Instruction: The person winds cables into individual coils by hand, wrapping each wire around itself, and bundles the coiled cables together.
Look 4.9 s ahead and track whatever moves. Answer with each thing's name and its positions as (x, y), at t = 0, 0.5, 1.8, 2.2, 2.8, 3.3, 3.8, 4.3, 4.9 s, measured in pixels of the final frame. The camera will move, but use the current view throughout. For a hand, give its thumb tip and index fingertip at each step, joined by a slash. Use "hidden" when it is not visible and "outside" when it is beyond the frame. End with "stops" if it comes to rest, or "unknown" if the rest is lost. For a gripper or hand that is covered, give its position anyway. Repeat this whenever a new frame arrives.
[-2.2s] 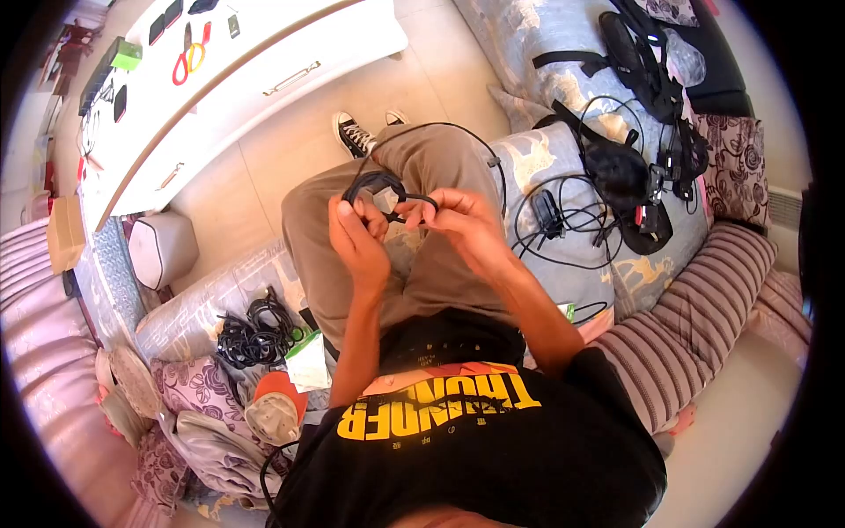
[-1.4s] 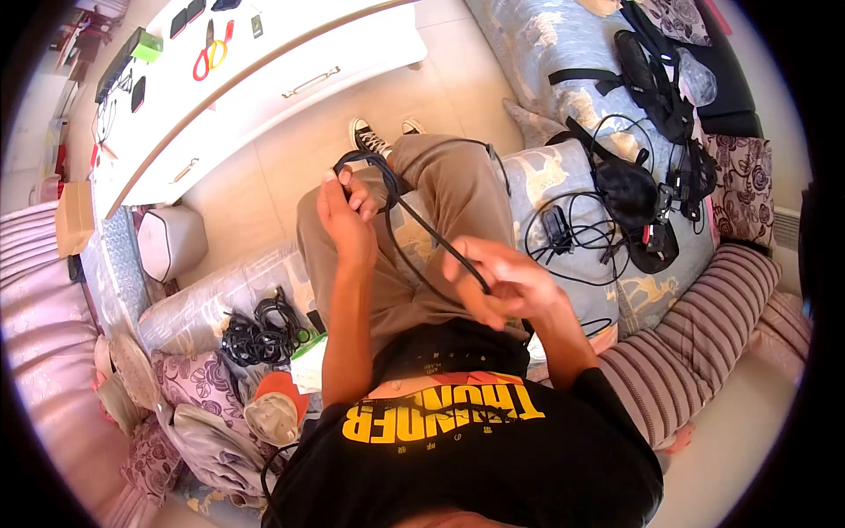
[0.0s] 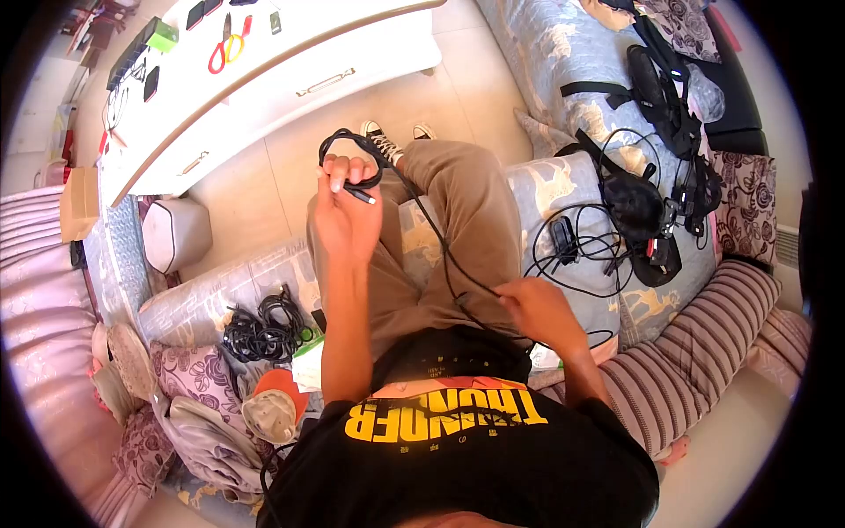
black cable with angled plug: (353, 160) (402, 188) (426, 217) (419, 226) (411, 227) (404, 222) (381, 211) (403, 230) (421, 212)
left hand: (318, 166)/(328, 175) (365, 205)/(391, 194) (435, 246)/(427, 210) (402, 245)/(417, 226) (378, 232)/(400, 226) (373, 232)/(387, 228) (342, 219)/(353, 219) (359, 219)/(375, 225) (399, 212)/(405, 227)
right hand: (505, 302)/(499, 290) (442, 244)/(457, 181) (450, 245)/(446, 205) (452, 218)/(444, 203) (429, 258)/(425, 248) (431, 277)/(416, 262) (438, 286)/(416, 280) (445, 211)/(430, 209) (439, 240)/(431, 208)

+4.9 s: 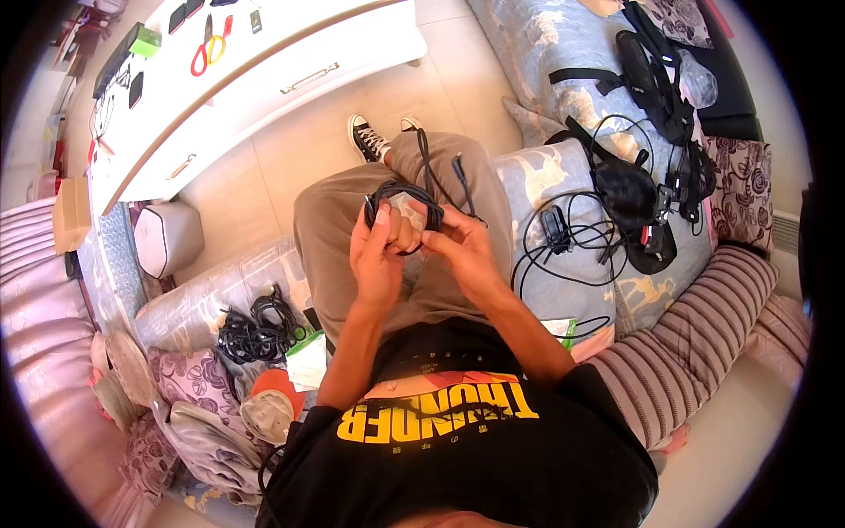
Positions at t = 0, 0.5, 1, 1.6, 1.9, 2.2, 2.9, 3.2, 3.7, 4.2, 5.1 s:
black cable with angled plug: (404, 207) (403, 209) (400, 221) (391, 212) (383, 212) (363, 203) (342, 186) (362, 186) (375, 193) (360, 206) (443, 272)
left hand: (381, 208)/(388, 223) (375, 205)/(389, 212) (371, 210)/(391, 214) (370, 212)/(377, 214) (371, 218)/(378, 216) (341, 200)/(351, 201) (316, 169)/(322, 180) (341, 173)/(346, 181) (352, 177)/(358, 190) (335, 188)/(337, 200) (446, 258)/(434, 255)
right hand: (424, 235)/(416, 202) (426, 240)/(421, 219) (425, 244)/(421, 237) (422, 227)/(425, 212) (401, 233)/(396, 217) (398, 229)/(400, 221) (431, 302)/(441, 305) (412, 270)/(402, 259) (408, 299)/(387, 287) (589, 205)/(576, 200) (420, 183)/(407, 166)

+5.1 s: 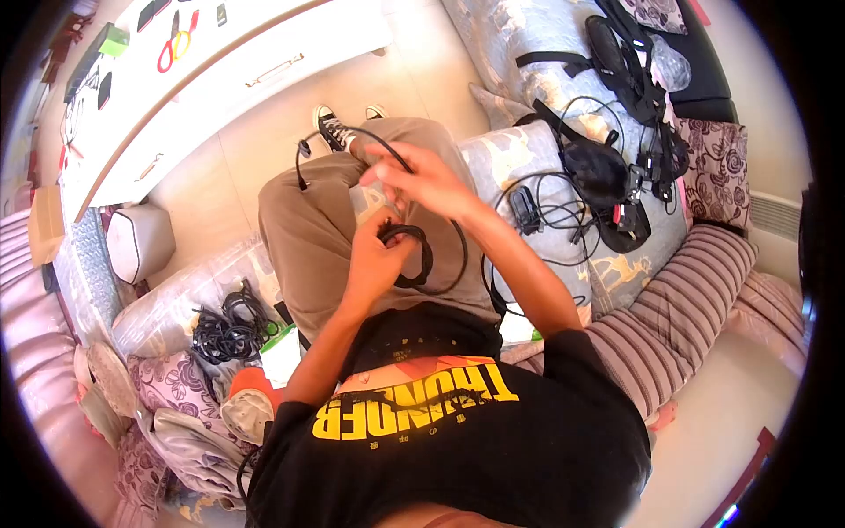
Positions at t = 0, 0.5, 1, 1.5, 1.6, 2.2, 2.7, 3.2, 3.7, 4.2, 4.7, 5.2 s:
black cable with angled plug: (409, 255) (411, 235) (419, 220) (443, 204) (439, 208) (395, 190) (412, 205) (409, 220) (405, 219) (410, 228) (413, 225) (405, 225)
left hand: (412, 240)/(399, 238) (399, 217)/(359, 190) (393, 217)/(380, 187) (378, 209)/(403, 196) (391, 211)/(413, 189) (353, 189)/(369, 198) (374, 196)/(391, 210) (364, 200)/(386, 222) (356, 190)/(374, 217) (366, 202)/(377, 229) (367, 196)/(385, 224) (369, 194)/(391, 221)
right hand: (381, 164)/(368, 148) (395, 222)/(387, 196) (420, 230)/(402, 197) (464, 188)/(450, 157) (453, 195)/(436, 167) (472, 185)/(481, 157) (503, 174)/(481, 161) (468, 156)/(452, 127) (457, 190)/(430, 192) (427, 198)/(416, 212) (440, 195)/(419, 176) (418, 204)/(412, 190)

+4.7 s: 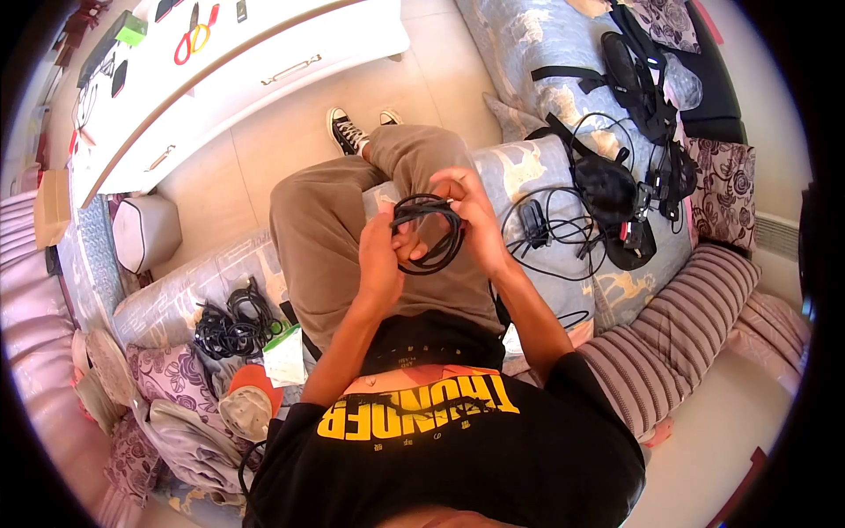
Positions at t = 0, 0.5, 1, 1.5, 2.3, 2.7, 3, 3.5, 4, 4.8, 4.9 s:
black cable with angled plug: (426, 234) (420, 233) (433, 228) (431, 230) (415, 228) (440, 230) (409, 238) (347, 296) (249, 341) (271, 346) (271, 346)
left hand: (383, 203)/(399, 232) (385, 201)/(405, 229) (396, 201)/(413, 228) (407, 234)/(427, 227) (417, 240)/(414, 219) (422, 246)/(431, 219) (396, 237)/(375, 196) (333, 293)/(317, 291) (242, 345)/(244, 353) (433, 250)/(428, 230) (488, 265)/(483, 247)
right hand: (455, 206)/(435, 186) (434, 213)/(429, 200) (465, 158)/(468, 152) (443, 187)/(444, 188) (435, 216)/(432, 206) (422, 193)/(423, 191) (403, 205)/(406, 220) (327, 274)/(330, 278) (366, 249)/(358, 249) (530, 283)/(543, 242) (529, 286)/(542, 254)

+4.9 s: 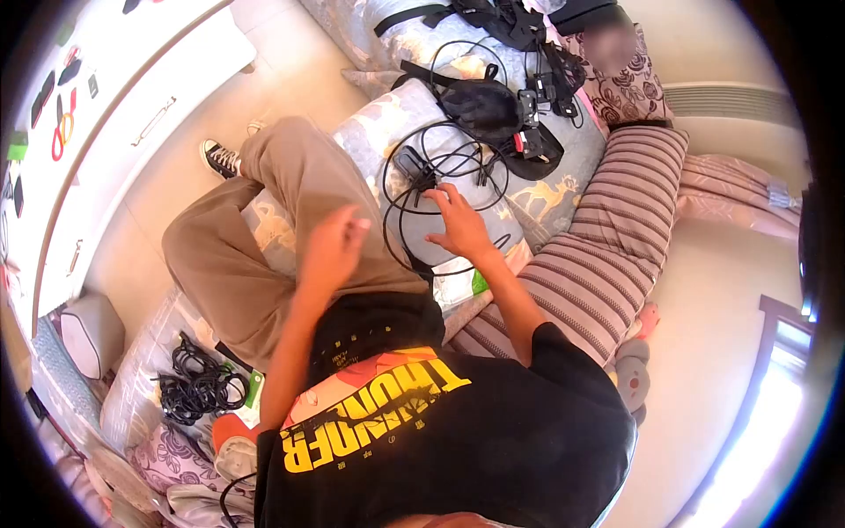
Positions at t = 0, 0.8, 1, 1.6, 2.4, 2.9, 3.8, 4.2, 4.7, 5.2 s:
long black USB cable: (442, 177) (613, 165) (710, 186) (472, 154) (414, 252) (424, 268) (318, 242) (291, 256) (264, 231) (216, 250)
left hand: (367, 226)/(358, 211) (419, 223)/(406, 184) (427, 227)/(418, 188) (431, 213)/(413, 170) (330, 253)/(336, 244) (340, 276)/(339, 271) (241, 255)/(219, 222) (249, 272)/(216, 254) (196, 263)/(210, 280) (162, 270)/(178, 300)
right hand: (431, 231)/(430, 195) (713, 191)/(723, 187) (772, 186)/(780, 189) (496, 142)/(485, 130) (473, 208)/(473, 199) (520, 221)/(509, 224) (258, 249)/(236, 256) (290, 226)/(275, 223) (263, 162)/(251, 162) (395, 28)/(382, 23)

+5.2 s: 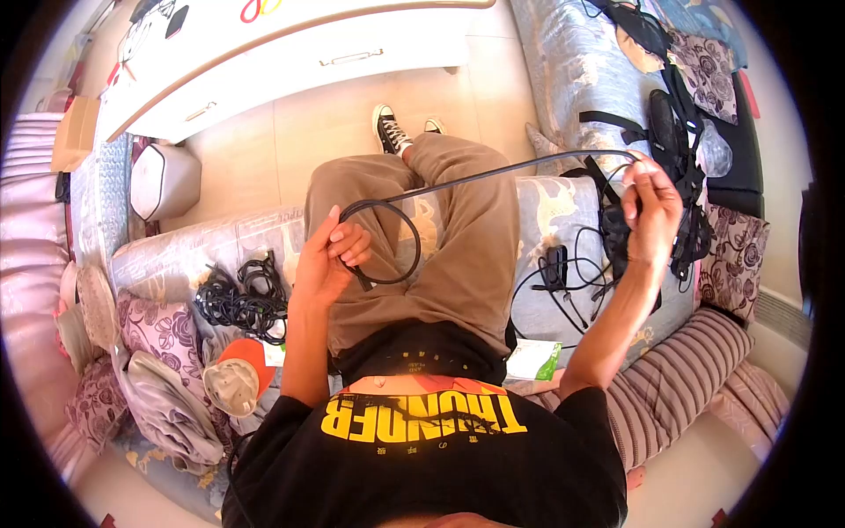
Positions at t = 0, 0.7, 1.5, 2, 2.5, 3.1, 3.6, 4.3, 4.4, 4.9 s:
long black USB cable: (393, 224) (382, 219) (357, 183) (419, 259) (427, 253) (396, 230) (393, 223) (384, 215) stops
left hand: (333, 205)/(332, 242) (307, 206)/(309, 227) (252, 192)/(273, 214) (387, 221)/(393, 253) (400, 219)/(398, 251) (356, 194)/(359, 225) (344, 193)/(352, 230) (332, 192)/(349, 223) (332, 194)/(351, 223) (331, 200)/(357, 225)
right hand: (641, 166)/(634, 154) (601, 267)/(601, 258) (534, 133)/(534, 99) (447, 233)/(435, 210) (460, 210)/(456, 206) (421, 236)/(419, 206) (421, 231)/(427, 205) (417, 256)/(432, 199) (423, 247)/(435, 199) (429, 246)/(432, 223)

